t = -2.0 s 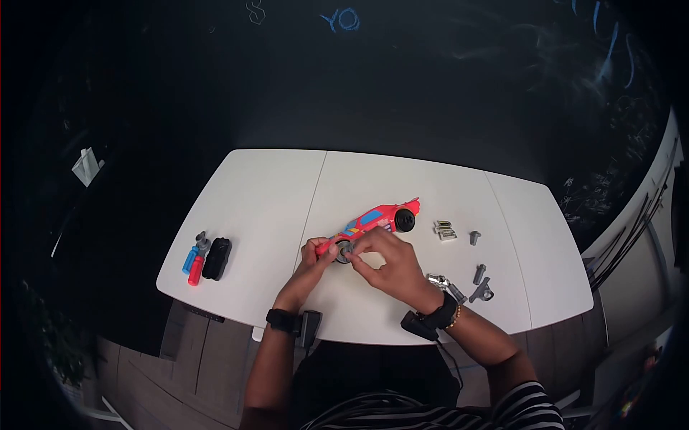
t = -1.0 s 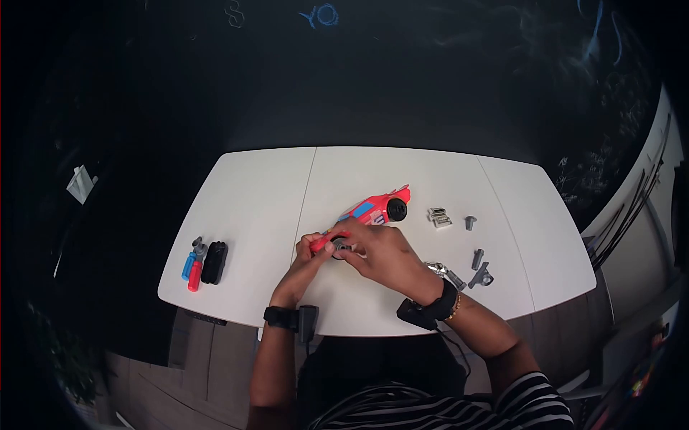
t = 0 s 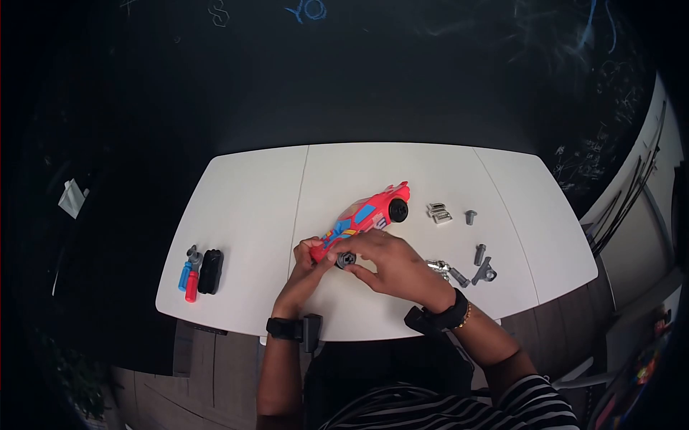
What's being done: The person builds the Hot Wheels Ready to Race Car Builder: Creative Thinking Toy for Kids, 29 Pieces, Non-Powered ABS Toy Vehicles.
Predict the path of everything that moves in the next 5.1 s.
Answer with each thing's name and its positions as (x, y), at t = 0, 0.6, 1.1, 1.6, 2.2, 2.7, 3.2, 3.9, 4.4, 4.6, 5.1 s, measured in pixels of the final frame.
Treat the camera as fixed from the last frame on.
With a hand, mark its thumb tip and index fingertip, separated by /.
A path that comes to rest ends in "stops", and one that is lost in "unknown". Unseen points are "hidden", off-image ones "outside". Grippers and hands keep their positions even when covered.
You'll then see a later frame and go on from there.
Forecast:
red and yellow toy car: (363, 218) (363, 219) (362, 216) (364, 213) (372, 208) (359, 239) stops
gray wheel bolt: (346, 259) (346, 260) (348, 255) (352, 240) (393, 264) (395, 272) (396, 280) stops
gray bumper piece: (486, 272) (486, 272) (486, 272) (486, 272) (486, 272) (486, 272) (486, 272) (450, 255) (430, 248) (424, 253) (410, 253)
left hand: (332, 249)/(321, 240) (335, 251)/(321, 240) (338, 251)/(320, 239) (339, 230)/(326, 240) (352, 238)/(329, 222) (305, 227)/(300, 216) (300, 233)/(297, 224) (301, 237)/(293, 230) (310, 238)/(295, 229) stops
right hand: (344, 257)/(341, 240) (353, 257)/(352, 238) (349, 263)/(359, 244) (386, 218)/(400, 213) (372, 248)/(383, 186) (387, 272)/(359, 235) (470, 248)/(469, 227) (457, 265)/(458, 246) (439, 260)/(431, 242) (431, 264)/(424, 248) (405, 257)/(408, 242)

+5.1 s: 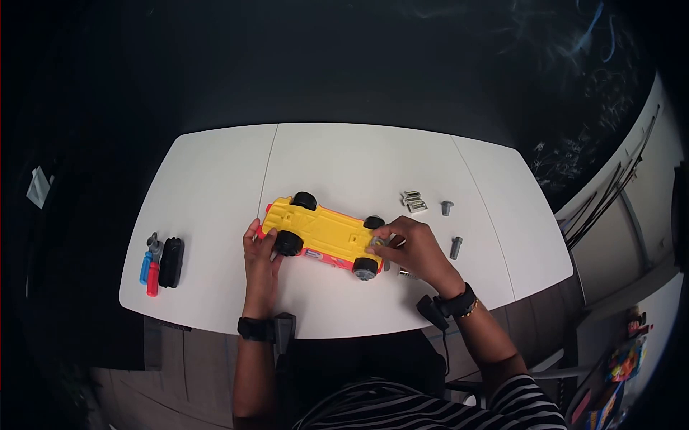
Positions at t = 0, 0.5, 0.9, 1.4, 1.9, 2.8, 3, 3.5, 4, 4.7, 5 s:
short gray bolt: (447, 207) (447, 207) (447, 207) (447, 207) (450, 206) (377, 241) (377, 241) (376, 244) stops
right hand: (374, 250)/(377, 234) (383, 251)/(373, 235) (385, 253)/(373, 236) (465, 212)/(462, 198) (443, 211)/(447, 199) (379, 247)/(382, 229) (388, 240)/(385, 224) (381, 233)/(380, 210) (379, 250)/(371, 217) (388, 242)/(381, 221) (385, 254)/(380, 229)

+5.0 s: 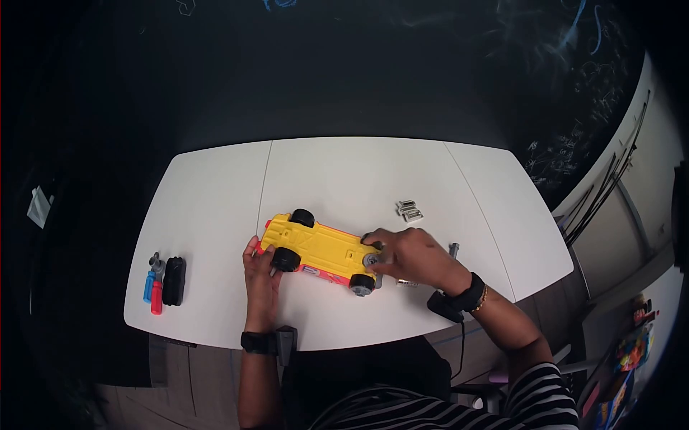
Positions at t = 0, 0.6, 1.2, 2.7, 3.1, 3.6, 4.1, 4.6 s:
red and yellow toy car: (319, 249) (321, 250) (325, 222) (336, 247) stops
gray wheel bolt: (361, 290) (361, 290) (402, 218) (390, 273) (390, 273) (390, 273) (390, 273) (391, 266)
gray bumper piece: (377, 269) (377, 269) (403, 259) hidden hidden hidden hidden hidden
short gray bolt: (370, 260) (375, 261) (386, 252) hidden hidden hidden hidden hidden
chrome exhaust pipes piece: (409, 211) (409, 211) (409, 211) (409, 211) (413, 209) (405, 203) (376, 241) (377, 236)
left hand: (269, 244)/(259, 234) (269, 243)/(254, 234) (245, 206)/(253, 185) (242, 230)/(243, 217) (264, 229)/(264, 214) (283, 239)/(275, 213) (283, 240)/(276, 215) (287, 245)/(281, 218)
right hand: (380, 265)/(373, 241) (380, 269)/(374, 243) (401, 231)/(389, 207) (479, 215)/(472, 204) (432, 206)/(426, 196) (412, 205)/(409, 199) (384, 241)/(382, 235) (387, 241)/(385, 228)

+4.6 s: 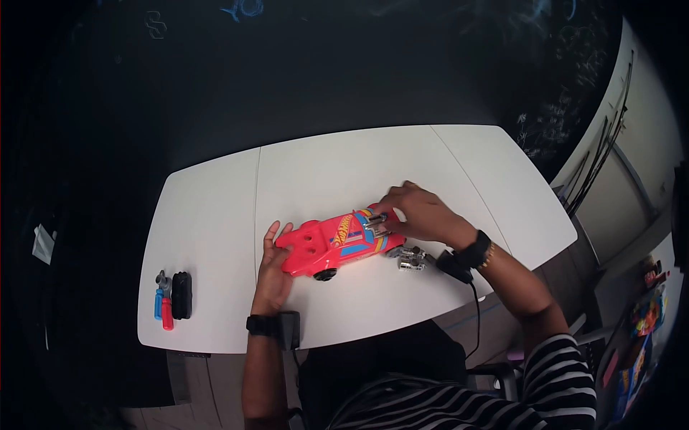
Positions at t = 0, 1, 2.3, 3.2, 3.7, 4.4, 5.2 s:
chrome engine block: (411, 258) (314, 232) (314, 239) stops
long gray bolt: (454, 232) (454, 232) (454, 232) (454, 232) (385, 198) (314, 230) (312, 229)
left hand: (289, 244)/(280, 218) (284, 241)/(264, 215) (297, 237)/(292, 227) (289, 236)/(286, 224) (292, 238)/(288, 225) (303, 244)/(295, 226) (303, 244)/(294, 227)
right hand: (388, 227)/(384, 215) (304, 233)/(315, 200) (332, 237)/(335, 204) (431, 215)/(429, 192) (390, 197)/(373, 187) (314, 226)/(302, 224) (297, 227)/(296, 212)

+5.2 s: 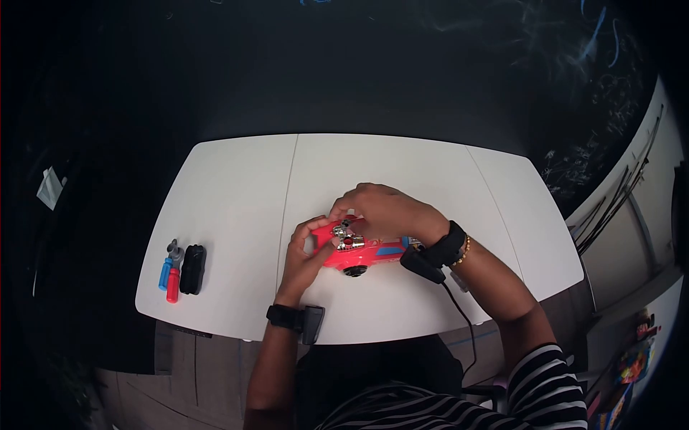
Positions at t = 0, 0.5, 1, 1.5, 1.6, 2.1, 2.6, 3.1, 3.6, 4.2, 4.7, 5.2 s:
red and yellow toy car: (372, 246) (372, 247) (371, 248) (374, 248) (374, 248) (376, 246) (378, 240) (380, 241) (372, 244) (380, 238) (386, 240) (390, 239)
chrome engine block: (348, 238) (350, 239) (349, 240) (351, 241) (351, 241) (352, 240) (351, 236) (353, 237) (351, 239) (359, 233) (374, 231) (374, 231)
long gray bolt: (461, 283) (461, 283) (461, 283) (461, 283) (461, 283) (461, 283) (461, 283) (448, 269) (350, 239) stops
left hand: (336, 239)/(328, 221) (335, 238)/(329, 222) (331, 238)/(326, 220) (332, 238)/(326, 221) (331, 237)/(326, 220) (331, 236)/(326, 221) (331, 237)/(326, 222) (330, 235)/(326, 222) (331, 236)/(327, 222) (341, 243)/(331, 226) (351, 248)/(345, 226) (355, 240)/(344, 230)
right hand: (338, 221)/(337, 206) (340, 214)/(339, 191) (346, 221)/(340, 203) (343, 227)/(342, 214) (343, 224)/(346, 214) (347, 225)/(353, 217) (447, 225)/(457, 232) (455, 279)/(459, 266) (365, 234)/(352, 220) (413, 236)/(413, 224) (438, 254)/(439, 238) (440, 255)/(440, 237)

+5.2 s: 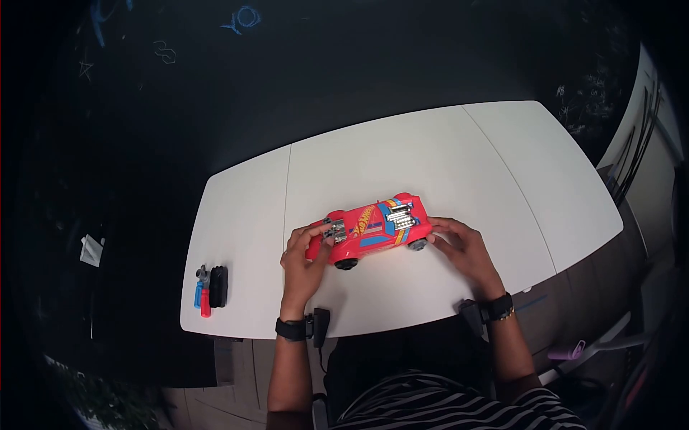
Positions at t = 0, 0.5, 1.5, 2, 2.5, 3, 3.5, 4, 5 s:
left hand: (332, 238)/(323, 230) (328, 236)/(325, 229) (328, 233)/(326, 224) (319, 228)/(316, 219) (324, 230)/(318, 220) (328, 231)/(323, 221) (332, 229)/(323, 224) stops
right hand: (430, 236)/(428, 216) (431, 236)/(430, 214) (423, 212)/(430, 224) (422, 213)/(430, 225) unknown

